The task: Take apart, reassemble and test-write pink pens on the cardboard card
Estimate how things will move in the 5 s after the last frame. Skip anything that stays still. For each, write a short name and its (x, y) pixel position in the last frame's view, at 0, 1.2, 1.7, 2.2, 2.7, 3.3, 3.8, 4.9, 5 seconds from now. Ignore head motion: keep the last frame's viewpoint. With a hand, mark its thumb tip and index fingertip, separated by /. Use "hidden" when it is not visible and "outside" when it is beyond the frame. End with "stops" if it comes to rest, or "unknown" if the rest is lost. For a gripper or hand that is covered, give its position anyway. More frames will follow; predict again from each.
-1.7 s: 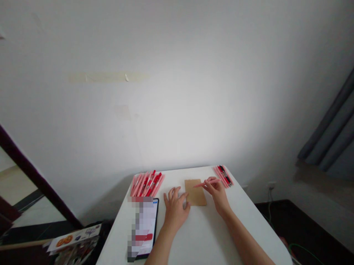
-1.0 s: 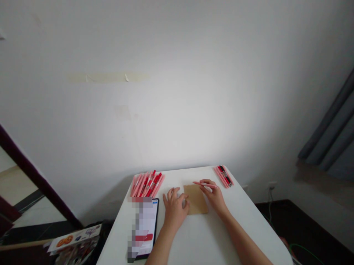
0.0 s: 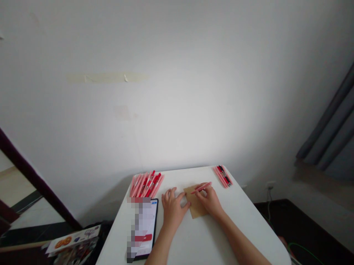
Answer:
brown cardboard card: (196, 202) (197, 201) (197, 201) (197, 201) (197, 201) (198, 201) (198, 200) (194, 195) (192, 195)
pink pen: (201, 188) (200, 189) (201, 189) (201, 188) (205, 185) (214, 184) (213, 186) (210, 184) (210, 184)
left hand: (188, 202)/(185, 193) (188, 203)/(185, 194) (188, 203)/(185, 193) (189, 203)/(185, 194) (189, 203)/(185, 194) (189, 203)/(185, 193) (190, 205)/(186, 192) (184, 198)/(184, 193) (182, 197)/(183, 192)
right hand: (196, 191)/(194, 191) (193, 193)/(193, 194) (195, 192)/(195, 193) (197, 191)/(195, 192) (199, 186)/(197, 186) (210, 181)/(208, 181) (224, 176)/(214, 188) (212, 177)/(206, 176) (211, 179)/(207, 176)

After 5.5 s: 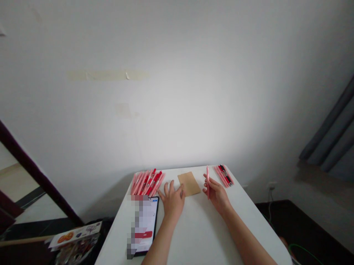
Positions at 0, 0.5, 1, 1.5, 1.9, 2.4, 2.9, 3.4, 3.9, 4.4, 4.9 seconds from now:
pink pen: (208, 182) (203, 181) (215, 178) (216, 178) (214, 178) (217, 175) stops
left hand: (183, 192)/(183, 184) (185, 189)/(185, 181) (205, 186)/(207, 179) (211, 183)/(213, 178) (211, 184)/(213, 178) (214, 184)/(215, 178) (214, 184)/(216, 178) (214, 185)/(215, 178) (214, 185)/(215, 178) (214, 185)/(215, 177) (214, 179)/(217, 174)
right hand: (207, 181)/(205, 176) (204, 183)/(202, 180) (219, 180)/(218, 180) (220, 181)/(221, 183) (221, 186)/(218, 182) (222, 183)/(221, 183) (225, 185)/(222, 183) (227, 184)/(225, 187) (226, 184)/(224, 185) (227, 185)/(228, 187) (226, 183)/(227, 187)

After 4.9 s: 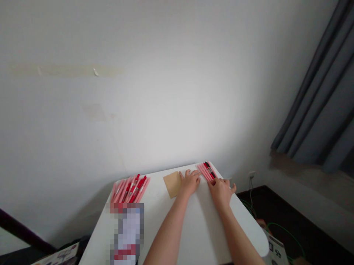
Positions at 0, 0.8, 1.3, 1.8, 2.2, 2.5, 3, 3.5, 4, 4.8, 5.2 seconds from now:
brown cardboard card: (173, 184) (173, 184) (173, 184) (173, 184) (173, 184) (182, 188) (170, 186) stops
pink pen with white refill: hidden hidden hidden hidden hidden hidden (144, 187) (145, 186) (147, 187) (152, 187) (159, 183)
left hand: (199, 178)/(202, 173) (200, 178)/(202, 171) (200, 178)/(202, 171) (199, 177)/(199, 169) (192, 173)/(193, 168) (180, 179)/(178, 176) (153, 193)/(151, 190) (151, 196)/(146, 190) (150, 197)/(147, 190) (150, 195)/(153, 187) (156, 192)/(159, 184)
right hand: (212, 181)/(212, 185) (211, 181)/(210, 183) (210, 181)/(211, 183) (210, 181)/(211, 183) (208, 181)/(209, 183) (201, 182)/(200, 182) (181, 188)/(178, 188) (174, 190)/(171, 192) (174, 192)/(172, 192) (174, 193)/(171, 190) (179, 190)/(174, 185)

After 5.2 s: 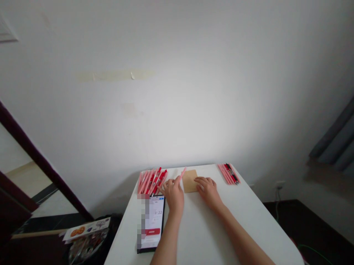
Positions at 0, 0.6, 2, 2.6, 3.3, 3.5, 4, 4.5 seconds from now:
pink pen with white refill: (180, 177) (199, 188) (198, 188) stops
left hand: (177, 184)/(180, 177) (191, 189)/(195, 180) (189, 190)/(191, 190) (191, 189)/(191, 185) (188, 186)/(190, 188) (190, 188)/(190, 183) (188, 187)/(190, 188) (189, 188)/(190, 186)
right hand: (199, 185)/(194, 181) (206, 187)/(202, 181) (208, 184)/(205, 184) stops

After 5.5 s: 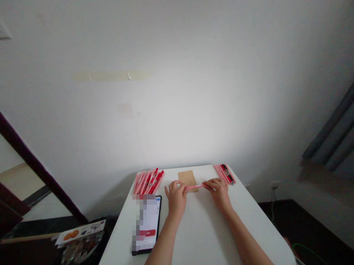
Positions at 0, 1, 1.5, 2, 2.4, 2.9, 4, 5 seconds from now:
pink pen with white refill: (194, 187) (194, 187) (192, 187) (189, 187) (188, 185) (188, 186) (184, 183) (176, 183)
left hand: (186, 190)/(188, 188) (186, 189)/(187, 189) (185, 187)/(185, 188) (182, 187)/(184, 188) (180, 187)/(182, 187) (181, 188)/(184, 187) (177, 186)/(178, 186) (174, 190)/(171, 190)
right hand: (205, 184)/(202, 183) (205, 184)/(203, 183) (206, 183)/(203, 183) (208, 182)/(206, 181) (210, 180)/(208, 180) (210, 181)/(207, 180) (214, 179)/(211, 178) (213, 180)/(210, 180)

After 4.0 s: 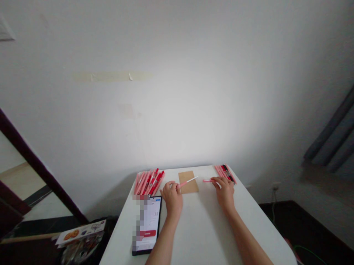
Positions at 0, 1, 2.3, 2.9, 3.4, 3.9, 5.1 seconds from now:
pink pen with white refill: (185, 183) (176, 184) (176, 179) stops
pink pen barrel section: (209, 181) (207, 182) (198, 190) (196, 192) (196, 191) (197, 191) (205, 185)
left hand: (177, 186)/(179, 186) (174, 190)/(172, 190) (191, 195)/(192, 194) (191, 195)/(191, 192) (191, 196)/(192, 193) (191, 196)/(192, 194) (190, 195)/(190, 197)
right hand: (214, 180)/(211, 179) (213, 180)/(210, 180) (204, 188)/(200, 186) (203, 189)/(199, 187) (202, 189)/(199, 186) (202, 189)/(200, 188) (209, 184)/(206, 183)

